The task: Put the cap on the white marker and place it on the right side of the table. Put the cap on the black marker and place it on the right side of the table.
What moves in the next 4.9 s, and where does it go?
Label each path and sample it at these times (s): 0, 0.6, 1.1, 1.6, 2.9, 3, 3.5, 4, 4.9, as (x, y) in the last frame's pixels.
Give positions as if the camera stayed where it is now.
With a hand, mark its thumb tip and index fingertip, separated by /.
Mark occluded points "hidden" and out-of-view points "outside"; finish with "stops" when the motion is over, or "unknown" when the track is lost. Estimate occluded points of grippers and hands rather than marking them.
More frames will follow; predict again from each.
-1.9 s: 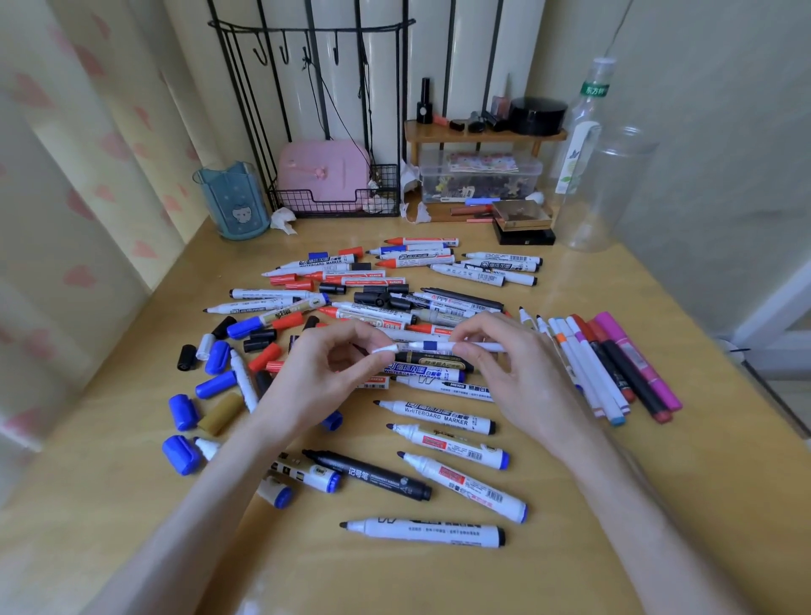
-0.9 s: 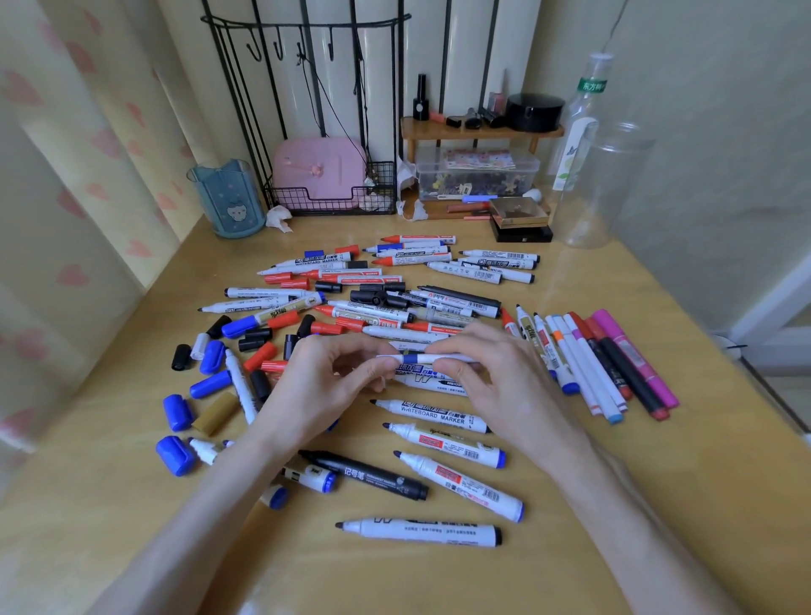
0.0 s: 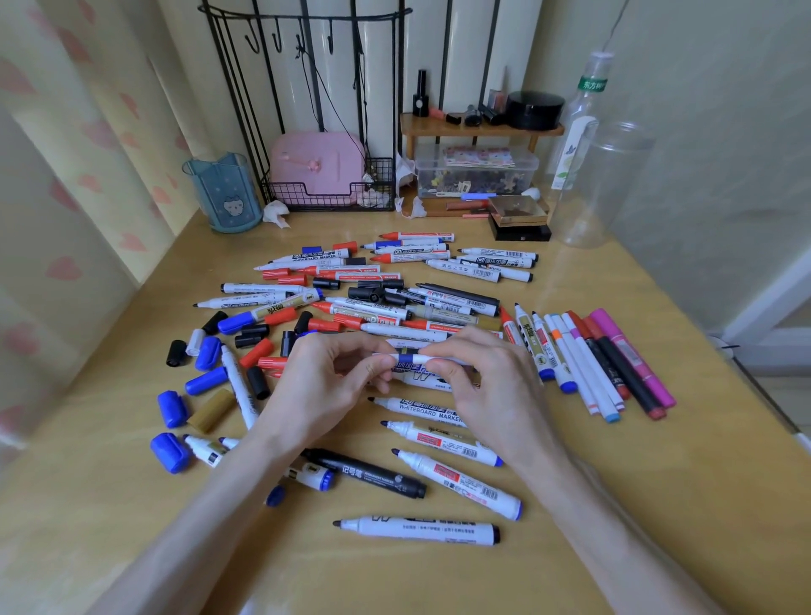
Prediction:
thin white marker with blue band: (441, 363) (441, 345) (430, 365) (545, 329) (563, 358) stops
small white cap: (387, 360) (389, 344) (378, 350) (521, 302) (538, 313) stops
black marker with white lettering: (364, 472) (364, 472) (364, 472) (364, 472) (364, 472) (364, 472) (364, 472) (360, 471) (415, 355)
short black cap: hidden hidden hidden hidden (288, 413) (288, 413) (288, 413) (288, 413) (328, 383)
left hand: (389, 357)/(394, 365) (394, 348)/(397, 344) (384, 355)/(384, 338) (369, 355)/(376, 335) (228, 318)/(238, 306) (228, 322)/(239, 309) (253, 325)/(261, 316) (261, 333)/(267, 330) (336, 393)/(322, 386)
right hand: (434, 357)/(424, 353) (440, 347)/(428, 337) (421, 367)/(425, 361) (537, 322)/(543, 324) (491, 337)/(487, 326) (460, 349)/(455, 335) (414, 453)/(420, 434) (343, 485)/(366, 466) (417, 369)/(420, 359)

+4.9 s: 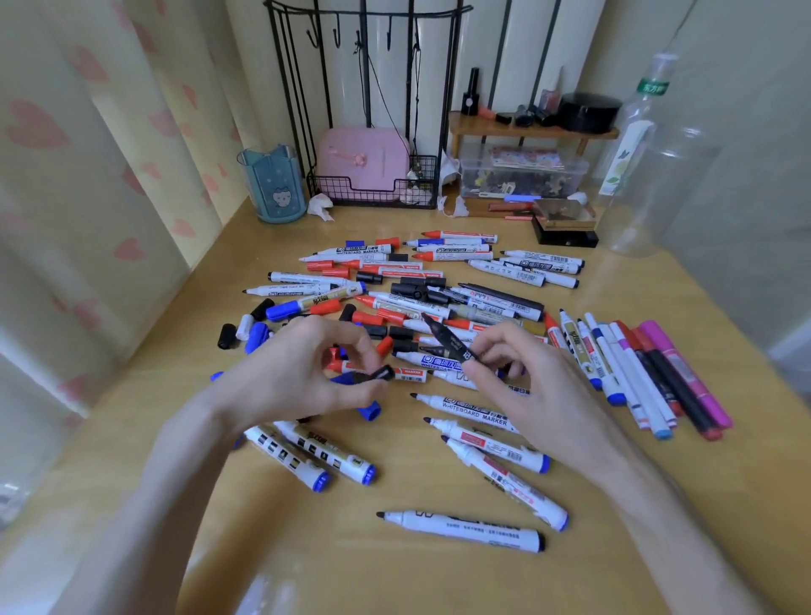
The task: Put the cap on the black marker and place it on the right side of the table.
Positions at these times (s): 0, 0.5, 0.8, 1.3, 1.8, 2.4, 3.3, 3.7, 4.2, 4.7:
black marker with white lettering: (464, 354) (463, 358) (461, 360) (462, 354) (461, 337) (468, 348) (457, 346) (449, 353) (451, 348) (450, 361)
short black cap: (376, 375) (398, 356) (401, 358) (418, 351) (399, 331) (387, 389) (400, 391) stops
long black cap: hidden hidden hidden hidden hidden hidden (304, 366) (365, 335) (375, 342) (395, 354)
left hand: (385, 386)/(372, 378) (401, 367)/(398, 359) (405, 367)/(405, 356) (425, 352)/(431, 336) (391, 329)/(401, 335) (393, 406)/(403, 381) (320, 378)/(299, 366) (362, 351)/(360, 333) (375, 359)/(367, 342) (394, 364)/(403, 347)
right hand: (468, 368)/(470, 359) (487, 363)/(460, 344) (481, 365)/(457, 345) (502, 368)/(468, 336) (505, 350)/(467, 316) (482, 356)/(463, 333) (474, 357)/(457, 334) (464, 360)/(445, 337) (473, 356)/(453, 332) (463, 365)/(442, 340)

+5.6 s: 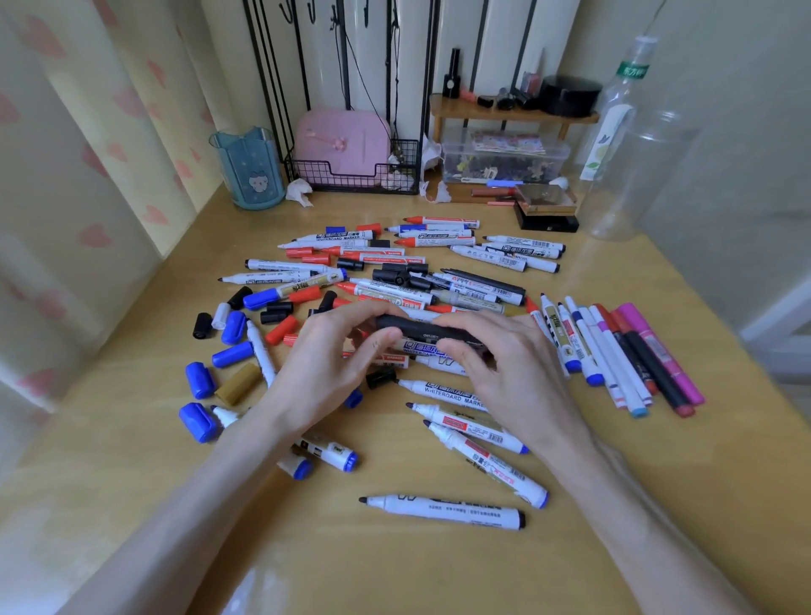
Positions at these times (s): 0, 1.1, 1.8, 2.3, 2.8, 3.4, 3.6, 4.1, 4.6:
black marker with white lettering: (444, 335) (639, 333) (648, 350) (640, 334) (619, 350) stops
long black cap: (395, 325) (602, 306) (605, 309) (605, 308) (591, 309) stops
red and white marker: (542, 328) (542, 328) (542, 328) (542, 328) (542, 328) (542, 328) (542, 328) (521, 336) (525, 323)
white marker with gold label and blue end: (559, 334) (559, 334) (559, 334) (559, 334) (559, 334) (559, 334) (559, 334) (528, 324) (532, 329)
white marker with gold label and blue end: (579, 345) (579, 345) (579, 345) (579, 345) (579, 345) (563, 342) (558, 341) (545, 339) (552, 341)
left hand: (397, 327)/(405, 312) (422, 329)/(441, 312) (417, 330)/(438, 317) (415, 330)/(439, 315) (413, 330)/(437, 317) (412, 329)/(436, 314) (411, 328)/(435, 316) (401, 322)/(425, 312) (389, 315)/(411, 305)
right hand: (444, 339)/(439, 318) (616, 323)/(631, 321) (629, 320)/(636, 323) (607, 332)/(607, 324) (575, 336)/(575, 336) (573, 336)/(583, 335) (567, 336)/(581, 338) (527, 339)/(550, 355) (539, 334)/(563, 365)

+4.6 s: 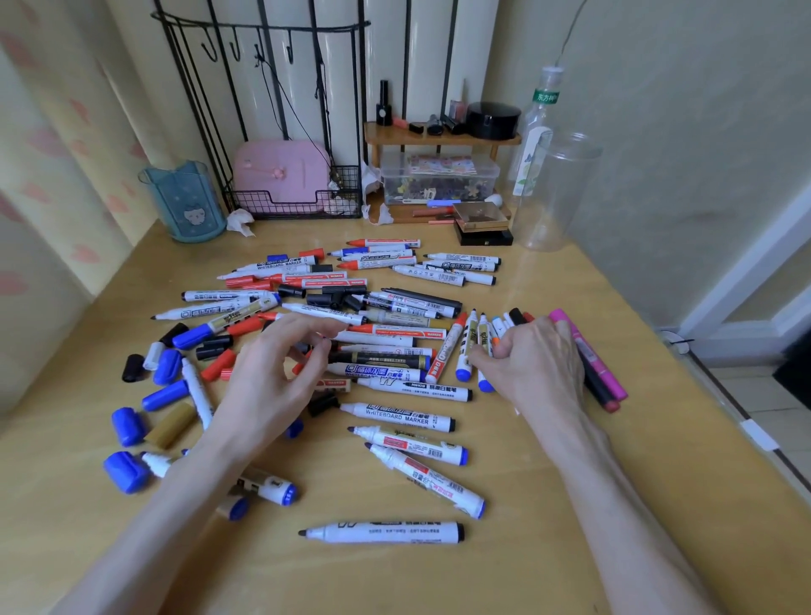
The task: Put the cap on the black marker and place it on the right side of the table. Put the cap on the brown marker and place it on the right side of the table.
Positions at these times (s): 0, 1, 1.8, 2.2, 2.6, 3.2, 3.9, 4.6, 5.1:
brown marker with grey label: (398, 318) (391, 314) (324, 318) (320, 350) (333, 366) (376, 355) (395, 342) (478, 330) (564, 344)
golden brown cap: (171, 426) (171, 426) (177, 427) (231, 365) (265, 371) (332, 355) (350, 338) (438, 297) (544, 317)
left hand: (322, 342)/(343, 329) (208, 319)/(221, 305) (185, 438)/(158, 432) (241, 382)/(236, 371) (277, 378)/(277, 363) (341, 358)/(348, 344) (360, 340)/(366, 331) (364, 335)/(368, 302) (358, 344)/(373, 324)
right hand: (473, 346)/(498, 374) (392, 310)/(395, 303) (330, 313)/(330, 309) (333, 353)/(325, 343) (349, 369)/(340, 354) (382, 358)/(371, 338) (390, 342)/(379, 329) (455, 319)/(458, 317) (553, 329)/(561, 333)

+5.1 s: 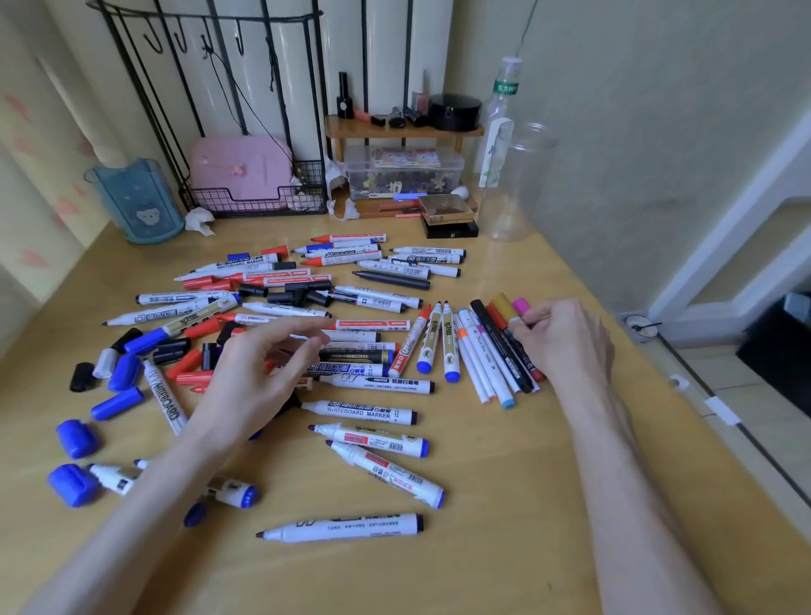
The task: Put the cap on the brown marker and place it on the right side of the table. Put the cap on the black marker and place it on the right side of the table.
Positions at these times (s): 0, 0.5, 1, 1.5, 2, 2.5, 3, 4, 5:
pink marker: (522, 307) (522, 307) (548, 314) (539, 314) (556, 340) stops
white marker with gold label and blue end: (450, 342) (450, 342) (450, 342) (450, 342) (450, 342) (429, 347) (415, 333) hidden (417, 342)
left hand: (316, 341)/(331, 320) (305, 341)/(321, 319) (280, 332)/(299, 311) (289, 339)/(308, 315) (283, 336)/(302, 315) (272, 331)/(289, 309) (252, 325)/(271, 305) (225, 319)/(244, 302) (210, 263)/(223, 252)
right hand: (514, 318)/(522, 322) (460, 314)/(470, 313) (534, 303)/(549, 310) (516, 303)/(539, 301) (434, 322)/(448, 319) (424, 326)/(445, 349) (414, 324)/(432, 342) (352, 307)/(355, 283) (390, 281)/(390, 273)

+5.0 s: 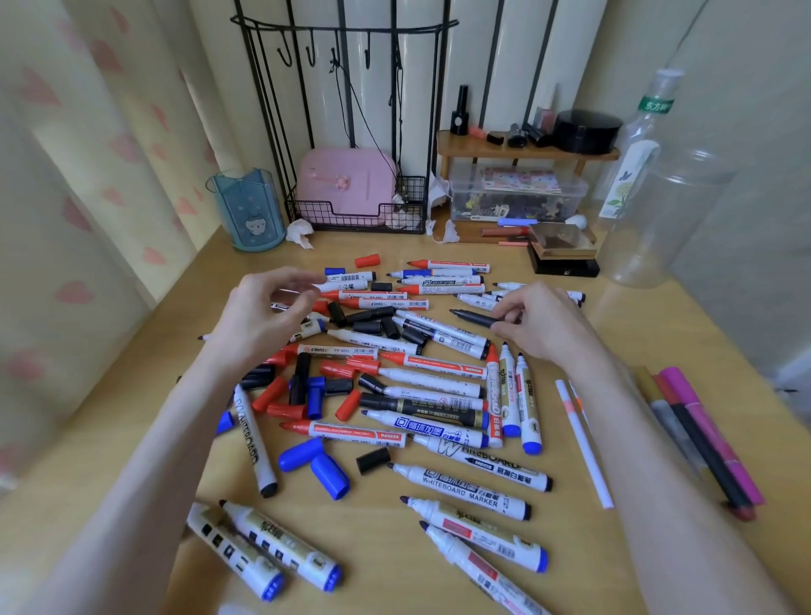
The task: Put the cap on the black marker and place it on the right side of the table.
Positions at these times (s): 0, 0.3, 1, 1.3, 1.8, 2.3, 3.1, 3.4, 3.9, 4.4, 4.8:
plain black marker: (490, 321) (487, 315) (474, 301) (473, 301) (472, 295) (457, 292) (403, 308) (419, 338) (442, 413) (465, 389) (472, 383)
small matte black cap: (381, 287) (381, 287) (381, 287) (381, 287) (384, 286) (370, 290) (344, 321) (359, 345) (385, 409) (343, 429) (350, 456)
left hand: (314, 289)/(328, 277) (336, 308)/(351, 299) (330, 311)/(341, 286) (336, 302)/(346, 285) (377, 279)/(382, 276) (367, 294)/(372, 289) (339, 327)/(346, 319) (362, 355)/(370, 334) (389, 412)/(399, 391) (351, 441)/(358, 422) (360, 371)/(369, 376)
right hand: (495, 324)/(495, 314) (487, 317)/(490, 309) (474, 302)/(464, 290) (473, 303)/(463, 292) (477, 298)/(467, 288) (458, 296)/(445, 286) (411, 305)/(389, 301) (419, 338)/(399, 323) (460, 415)/(436, 389) (482, 398)/(464, 381) (484, 391)/(468, 375)

